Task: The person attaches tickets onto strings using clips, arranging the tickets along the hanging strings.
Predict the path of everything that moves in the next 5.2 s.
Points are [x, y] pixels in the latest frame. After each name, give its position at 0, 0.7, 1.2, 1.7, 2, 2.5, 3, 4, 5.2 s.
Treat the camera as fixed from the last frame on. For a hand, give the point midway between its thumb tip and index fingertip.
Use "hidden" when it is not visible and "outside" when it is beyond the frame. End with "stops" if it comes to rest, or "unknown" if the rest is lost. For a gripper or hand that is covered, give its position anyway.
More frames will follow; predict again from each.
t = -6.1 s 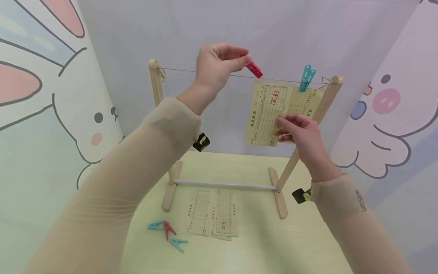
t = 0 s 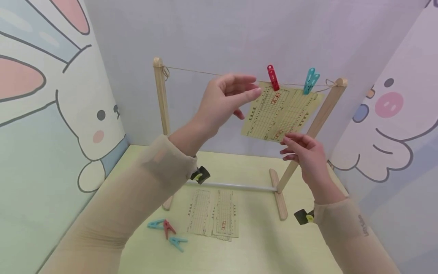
left hand: [259, 85] [238, 109] [227, 120] [222, 128] [217, 137] [209, 146] [198, 158] [186, 182] [182, 201]
right hand: [286, 137] [282, 150] [279, 157] [276, 163] [274, 168] [268, 176] [264, 185] [255, 198] [249, 207]

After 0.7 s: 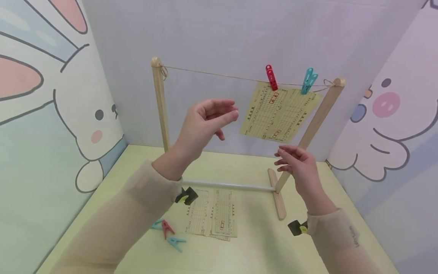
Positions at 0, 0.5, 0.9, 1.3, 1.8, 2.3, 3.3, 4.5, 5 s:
left hand: [236, 109] [226, 119] [221, 128] [216, 136] [207, 146] [197, 158] [185, 182] [180, 201] [178, 209]
right hand: [280, 149] [277, 157] [274, 162] [272, 168] [267, 176] [262, 184] [254, 198] [247, 207] [245, 208]

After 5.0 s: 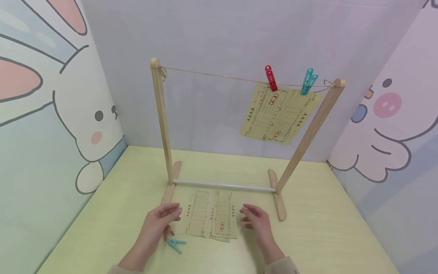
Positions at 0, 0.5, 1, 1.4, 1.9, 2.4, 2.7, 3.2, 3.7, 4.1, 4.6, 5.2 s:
light blue plastic clip: [176, 244] [176, 244] [176, 244] [176, 244] [176, 244] [175, 243] [175, 243] [178, 233] [182, 228] [182, 230] [183, 228] [184, 227]
left hand: [177, 210] [178, 221] [179, 233] [181, 238] [181, 244] [181, 249] [180, 249] [181, 236] [182, 229] [182, 226] stops
right hand: [245, 209] [241, 210] [239, 210] [238, 209] [236, 209] [235, 210] [236, 209] [236, 209] [234, 212] stops

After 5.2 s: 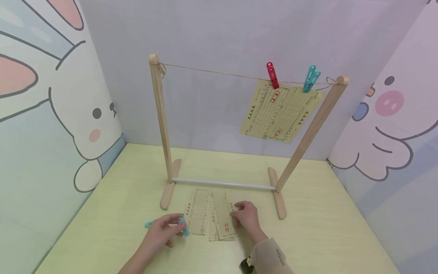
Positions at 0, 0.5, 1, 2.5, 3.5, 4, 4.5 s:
light blue plastic clip: [184, 227] [185, 227] [185, 224] [190, 197] [193, 177] [194, 169] [196, 161]
yellow paper ticket with red stamp: [224, 214] [225, 215] [222, 214] [223, 201] [225, 187] [225, 181] [228, 171]
left hand: [182, 223] [183, 223] [183, 221] [187, 196] [186, 177] [186, 170] [188, 161]
right hand: [233, 213] [232, 214] [233, 213] [232, 205] [236, 192] [236, 186] [238, 176]

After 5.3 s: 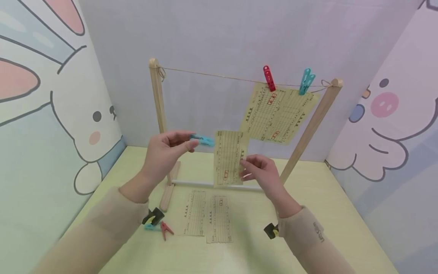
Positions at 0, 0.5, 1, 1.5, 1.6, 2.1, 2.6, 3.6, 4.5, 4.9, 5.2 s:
light blue plastic clip: [203, 140] [207, 126] [209, 107] [216, 95] [217, 93] [225, 81] [230, 73] [236, 76] [235, 78] stops
yellow paper ticket with red stamp: [230, 159] [232, 149] [234, 138] [236, 127] [236, 126] [238, 116] [237, 111] [234, 111] stops
left hand: [195, 140] [198, 124] [201, 104] [208, 91] [208, 88] [217, 74] [224, 65] [234, 69] [233, 72] [235, 69] [235, 65]
right hand: [242, 163] [245, 154] [248, 143] [250, 133] [250, 132] [250, 123] [250, 116] [248, 116] stops

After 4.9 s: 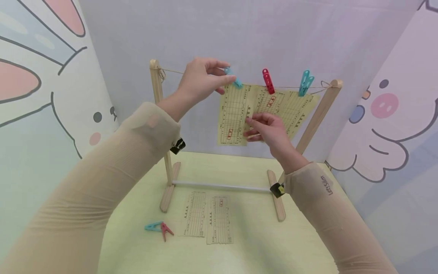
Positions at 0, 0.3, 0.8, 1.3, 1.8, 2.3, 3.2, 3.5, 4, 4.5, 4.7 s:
left hand: [234, 70] [234, 66] [233, 65] [230, 64] [220, 60] [212, 69] [204, 95] [201, 99] [200, 115] [196, 125] [195, 132]
right hand: [248, 119] [246, 120] [246, 121] [247, 126] [248, 136] [247, 145] [247, 155] [248, 159] [250, 161] [249, 166] [248, 169]

